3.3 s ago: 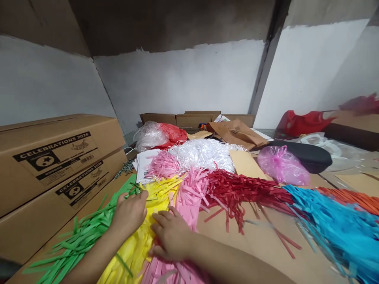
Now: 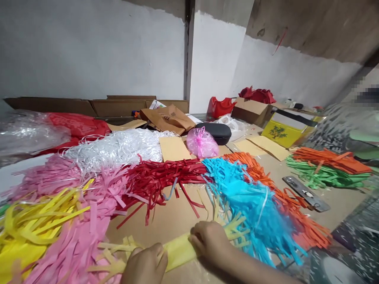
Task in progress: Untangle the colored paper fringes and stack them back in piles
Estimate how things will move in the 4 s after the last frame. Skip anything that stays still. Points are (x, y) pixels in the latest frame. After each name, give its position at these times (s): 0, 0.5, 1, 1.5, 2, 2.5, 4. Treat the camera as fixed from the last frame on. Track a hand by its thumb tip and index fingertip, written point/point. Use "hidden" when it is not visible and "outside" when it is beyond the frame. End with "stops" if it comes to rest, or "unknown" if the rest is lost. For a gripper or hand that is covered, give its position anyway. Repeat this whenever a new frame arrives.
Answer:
yellow paper fringe: (178, 251) (180, 249) (181, 243) (180, 242) (182, 239) (180, 239) (179, 241)
left hand: (160, 249)/(161, 262) (161, 248)/(168, 245) (170, 263)/(173, 259) (164, 239)/(164, 251) (171, 250)/(174, 249) (165, 243)/(170, 248) (167, 251)/(165, 253)
right hand: (194, 237)/(193, 239) (194, 231)/(194, 228) (199, 247)/(194, 241) (195, 232)/(198, 235) (194, 234)/(195, 235) (189, 234)/(191, 234) (192, 239)/(195, 236)

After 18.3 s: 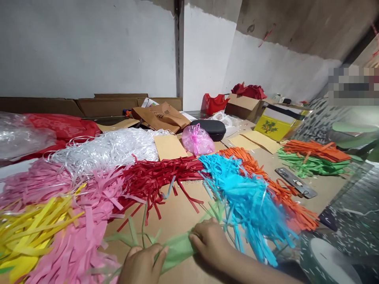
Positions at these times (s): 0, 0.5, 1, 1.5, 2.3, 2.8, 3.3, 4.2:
green paper fringe: (178, 249) (178, 251) (178, 248) (175, 242) (177, 241) (173, 239) (172, 240) (174, 244)
left hand: (161, 246)/(161, 259) (158, 249)/(159, 260) (168, 271)/(169, 264) (160, 252)/(159, 260) (167, 250)/(167, 250) (155, 253)/(157, 254) (151, 247)/(157, 247) (158, 250)/(164, 252)
right hand: (193, 236)/(196, 243) (191, 236)/(194, 239) (196, 246)/(201, 251) (190, 238)/(195, 238) (192, 230)/(192, 234) (187, 235)/(190, 233) (188, 230)/(187, 227) (180, 240)/(184, 241)

